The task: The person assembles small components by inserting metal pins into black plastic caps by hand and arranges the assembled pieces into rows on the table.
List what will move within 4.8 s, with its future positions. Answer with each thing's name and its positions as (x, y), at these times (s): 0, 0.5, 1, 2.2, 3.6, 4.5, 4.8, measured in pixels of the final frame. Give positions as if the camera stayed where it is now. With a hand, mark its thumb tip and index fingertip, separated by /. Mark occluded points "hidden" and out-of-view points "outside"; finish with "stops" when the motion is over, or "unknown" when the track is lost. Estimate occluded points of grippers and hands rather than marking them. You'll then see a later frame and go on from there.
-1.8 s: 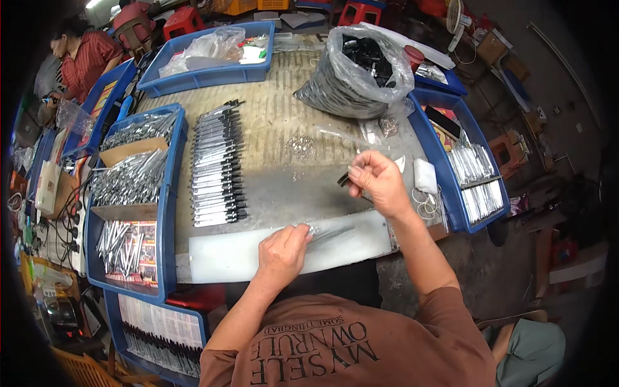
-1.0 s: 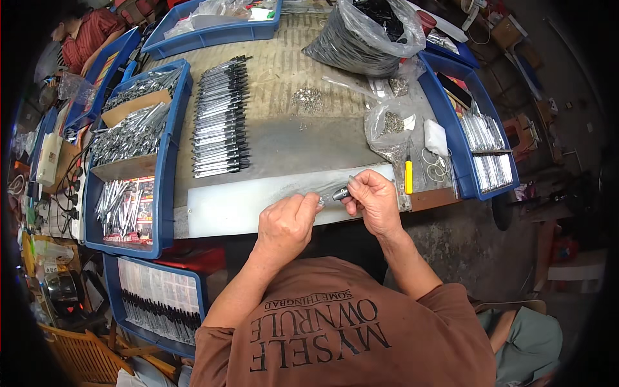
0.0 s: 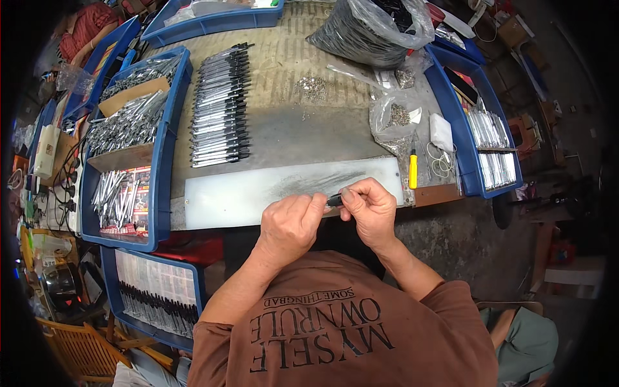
pair of silver pen barrels: (325, 203) (326, 207) (326, 207) (331, 211) (324, 185) stops
pair of black pen caps: (335, 201) (335, 206) (336, 205) (340, 209) (333, 184) stops
left hand: (320, 207)/(319, 198) (322, 211)/(322, 203) (325, 210)/(322, 202) (327, 215)/(326, 207) (324, 191)/(318, 187) (324, 192)/(319, 187) unknown
right hand: (345, 192)/(347, 197) (342, 199)/(345, 203) (342, 205)/(344, 191) (347, 216)/(349, 201) (401, 122)/(399, 116) (395, 121)/(395, 121) (393, 123)/(394, 122)

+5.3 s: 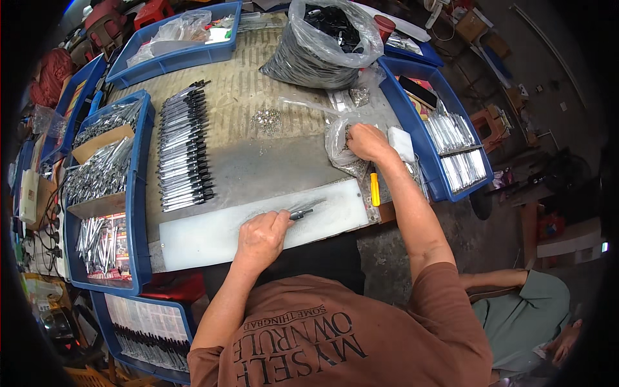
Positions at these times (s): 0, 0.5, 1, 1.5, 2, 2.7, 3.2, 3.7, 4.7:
small metal pin: hidden (353, 135) (327, 181) (302, 210) (302, 208) (305, 210) hidden hidden hidden
right hand: (357, 141)/(356, 141) (355, 137)/(357, 137) (330, 179)/(327, 179) (309, 210)/(305, 206) (307, 210)/(306, 208) (311, 213)/(310, 209) (311, 217)/(310, 208) (303, 212)/(305, 209) (352, 141)/(353, 142)

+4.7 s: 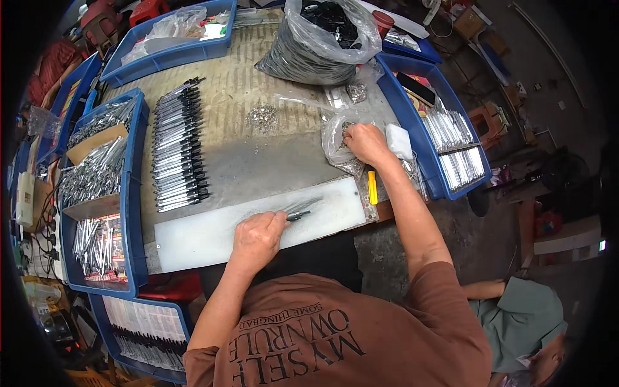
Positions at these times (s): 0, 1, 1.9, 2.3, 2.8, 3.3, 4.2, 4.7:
small metal pin: hidden (352, 139) (302, 214) (303, 214) (300, 215) (311, 211) hidden hidden
right hand: (349, 138)/(349, 140) (354, 140)/(355, 142) (306, 216)/(310, 214) (308, 213)/(313, 210) (305, 218)/(310, 214) (309, 215)/(312, 203) (297, 217)/(297, 214) (288, 214)/(291, 212)

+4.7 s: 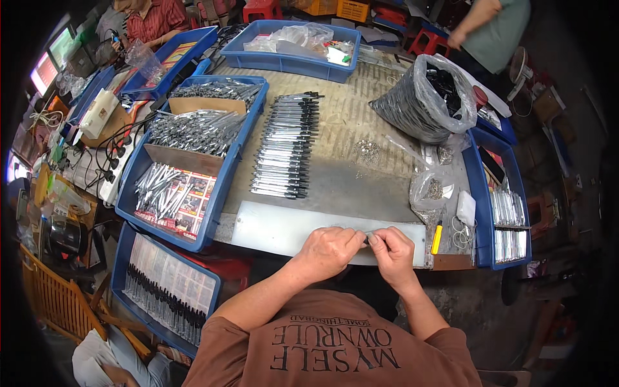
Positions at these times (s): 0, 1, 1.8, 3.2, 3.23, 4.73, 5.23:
pair of silver pen barrels: (364, 239) (288, 121) hidden hidden hidden hidden hidden
pair of black pen caps: (367, 240) (305, 124) hidden hidden hidden hidden hidden
silver pen barrel: hidden hidden hidden hidden hidden (216, 167) (252, 189)
left hand: (359, 242)/(358, 237) (294, 128)/(301, 122) (296, 130)/(305, 120) (194, 191)/(188, 182) (190, 190)/(183, 179) (216, 179)/(212, 167) (256, 197)/(253, 184)
right hand: (370, 236)/(372, 235) (370, 232)/(370, 224) (372, 229)/(371, 223) (377, 226)/(375, 220) stops

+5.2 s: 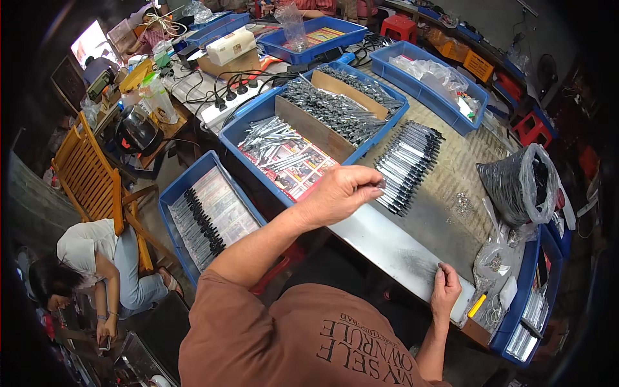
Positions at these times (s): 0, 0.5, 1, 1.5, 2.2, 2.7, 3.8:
silver pen barrel: (380, 185) (389, 199) (392, 204) (383, 226) (406, 256) (409, 264) (401, 253)
left hand: (380, 193)/(382, 181) (387, 206)/(388, 198) (392, 211)/(393, 204) (393, 216)/(396, 209) (415, 251)/(415, 245) (414, 259)/(414, 257) (408, 245)/(404, 245)
right hand: (441, 270)/(441, 264) (441, 270)/(441, 265) (441, 270)/(441, 265) (440, 270)/(440, 267) (403, 277)/(398, 276) (411, 284)/(411, 280) (521, 309)/(521, 308)

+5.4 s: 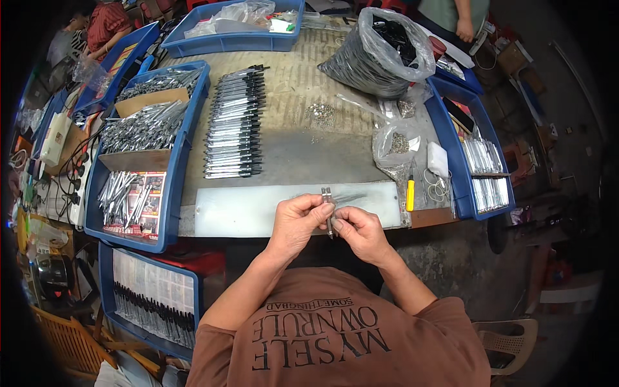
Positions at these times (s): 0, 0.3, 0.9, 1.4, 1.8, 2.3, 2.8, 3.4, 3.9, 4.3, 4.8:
silver pen barrel: (327, 211) (328, 212) (327, 214) (327, 216) (325, 216) (322, 245) (332, 204) (317, 196) stops
silver pen barrel: (331, 213) (331, 213) (330, 216) (330, 218) (329, 218) (324, 246) (333, 207) (319, 199) stops
pair of black pen caps: hidden hidden hidden hidden hidden hidden hidden hidden hidden (401, 58) (356, 172)
left hand: (330, 204)/(332, 206) (330, 205)/(334, 205) (331, 208)/(334, 209) (333, 207)/(335, 214) (331, 208)/(331, 214) (331, 238)/(327, 240) (330, 206)/(332, 199) (314, 201)/(311, 197) (313, 203)/(314, 195) (314, 201)/(314, 194) (316, 199)/(316, 192)
right hand: (335, 222)/(333, 218) (334, 222)/(333, 220) (331, 220)/(331, 222) (330, 222)/(328, 225) (331, 222)/(330, 223) (338, 226)/(341, 224) (338, 196)/(339, 201) (415, 65)/(413, 61) (398, 62)/(396, 58) (401, 47)/(397, 48) (356, 173)/(346, 162)

